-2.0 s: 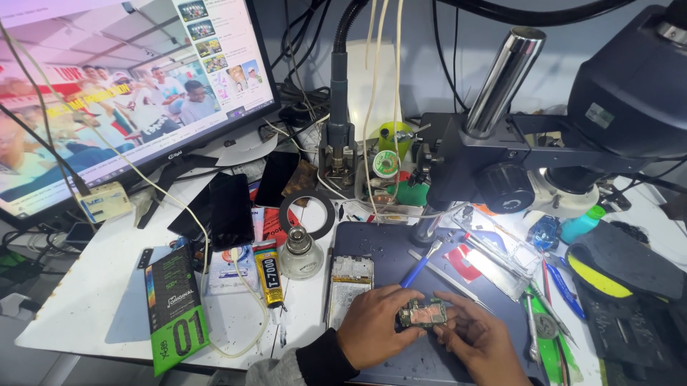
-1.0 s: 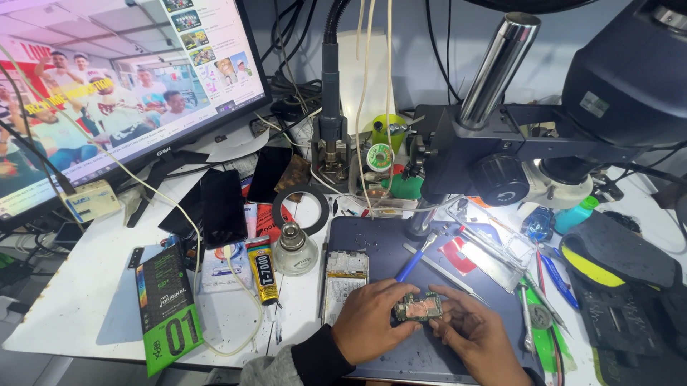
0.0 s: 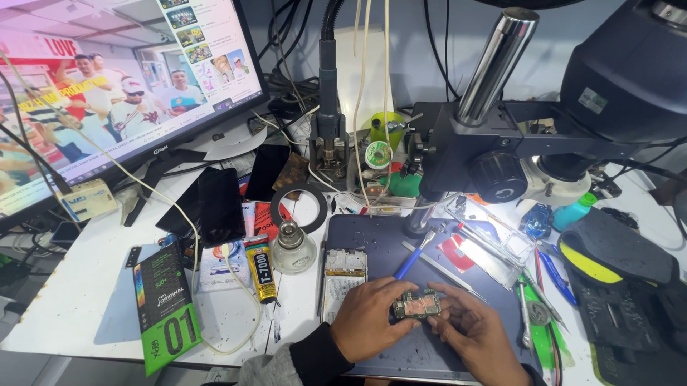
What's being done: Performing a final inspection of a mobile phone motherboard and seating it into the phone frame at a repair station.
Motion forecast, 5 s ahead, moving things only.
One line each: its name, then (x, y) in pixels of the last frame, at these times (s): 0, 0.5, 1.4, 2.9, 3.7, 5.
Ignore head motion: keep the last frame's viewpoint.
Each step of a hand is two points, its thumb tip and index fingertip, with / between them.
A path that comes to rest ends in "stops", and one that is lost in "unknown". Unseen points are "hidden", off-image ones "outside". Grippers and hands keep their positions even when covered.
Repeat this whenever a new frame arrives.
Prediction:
right hand: (428, 321)/(426, 286) (428, 321)/(426, 287) (428, 323)/(426, 287) (424, 318)/(423, 284) (430, 320)/(428, 287) (440, 318)/(450, 278)

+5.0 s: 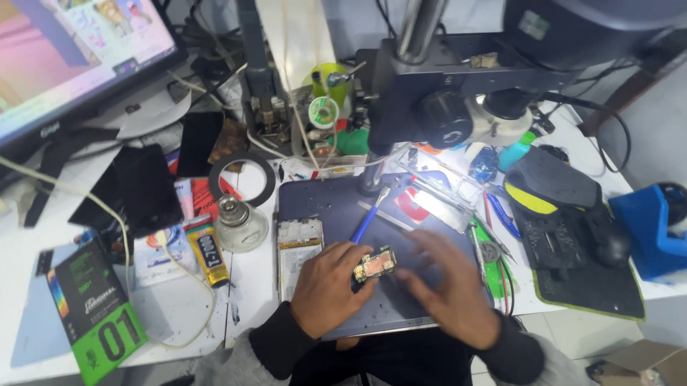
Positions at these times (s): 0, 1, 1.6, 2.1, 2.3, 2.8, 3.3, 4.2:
slim silver metal tool: (392, 219) (392, 219) (392, 219) (413, 232) (454, 222) (421, 247) (433, 225) (430, 227)
blue-handled tool: (367, 219) (367, 219) (367, 219) (382, 226) stops
left hand: (374, 277)/(371, 252) (376, 282)/(372, 257) (374, 280)/(371, 254) (375, 282)/(374, 253) (378, 280)/(373, 249) (377, 278)/(365, 250) (239, 218)/(219, 209) (239, 212)/(217, 214)
right hand: (398, 273)/(405, 233) (400, 120)/(404, 109) (430, 186)/(442, 187) (437, 246)/(437, 236) (468, 221)/(471, 234) (433, 248)/(431, 240) (440, 230)/(438, 222) (419, 233)/(420, 228)

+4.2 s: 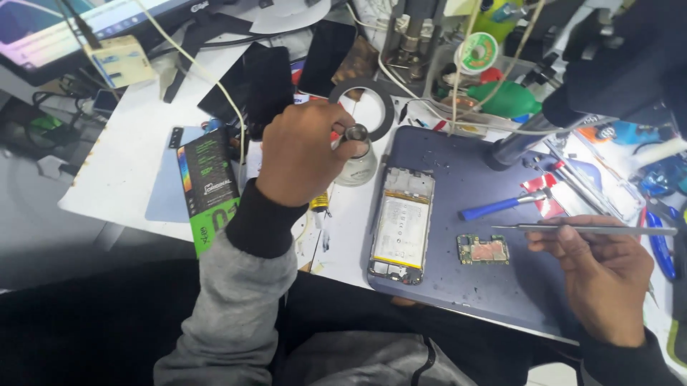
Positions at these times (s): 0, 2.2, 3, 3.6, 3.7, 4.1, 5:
phone motherboard with copper foil: (483, 250) hidden (488, 238) stops
slim silver metal tool: (585, 228) (501, 150) (626, 257) (630, 265) stops
left hand: (365, 145)/(344, 140) (433, 179)/(433, 146) (488, 253)/(484, 223) (489, 253)/(490, 221) stops
right hand: (561, 229)/(562, 223) (559, 174)/(560, 164) (597, 252)/(593, 252) (592, 255)/(590, 257) stops

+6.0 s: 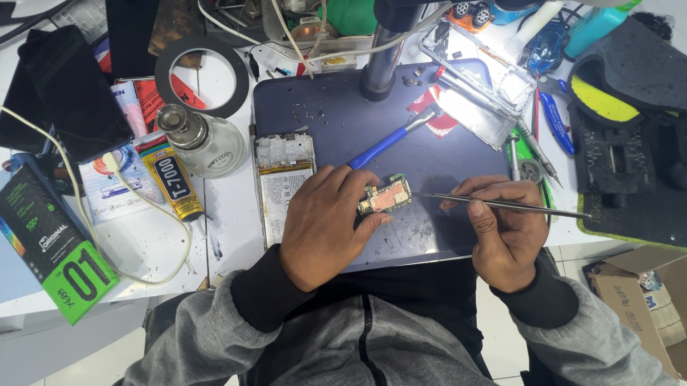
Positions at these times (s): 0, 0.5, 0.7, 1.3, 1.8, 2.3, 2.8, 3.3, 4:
slim silver metal tool: (505, 205) (511, 200) (529, 191) (513, 205) (508, 208) (507, 210) (506, 210) (506, 211) (284, 110)
left hand: (386, 215)/(376, 180) (388, 216)/(377, 179) (382, 203)/(380, 198) (393, 228)/(379, 220) (391, 225)/(379, 221) (392, 224)/(380, 221) (392, 225)/(380, 220) (392, 224)/(379, 219) (385, 220)/(381, 211)
right hand: (480, 194)/(477, 196) (490, 190)/(488, 192) (511, 187)/(517, 183) (486, 201)/(491, 197) (477, 204)/(481, 201) (476, 207)/(481, 203) (476, 207)/(481, 203) (477, 208)/(481, 202) (256, 120)/(262, 115)

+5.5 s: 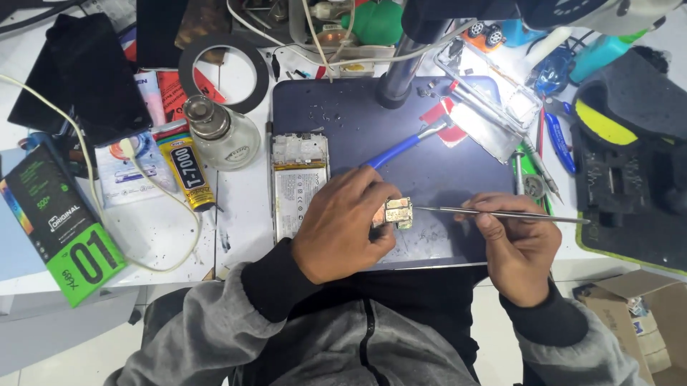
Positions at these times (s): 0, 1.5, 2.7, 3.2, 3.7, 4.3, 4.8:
left hand: (385, 224)/(393, 199) (387, 225)/(397, 197) (396, 208)/(376, 168) (396, 218)/(371, 185) (396, 224)/(365, 191) (395, 229)/(366, 193) (395, 231)/(363, 196)
right hand: (480, 214)/(477, 209) (480, 217)/(481, 214) (403, 194)/(402, 175) (399, 198)/(398, 187) (398, 203)/(398, 192) stops

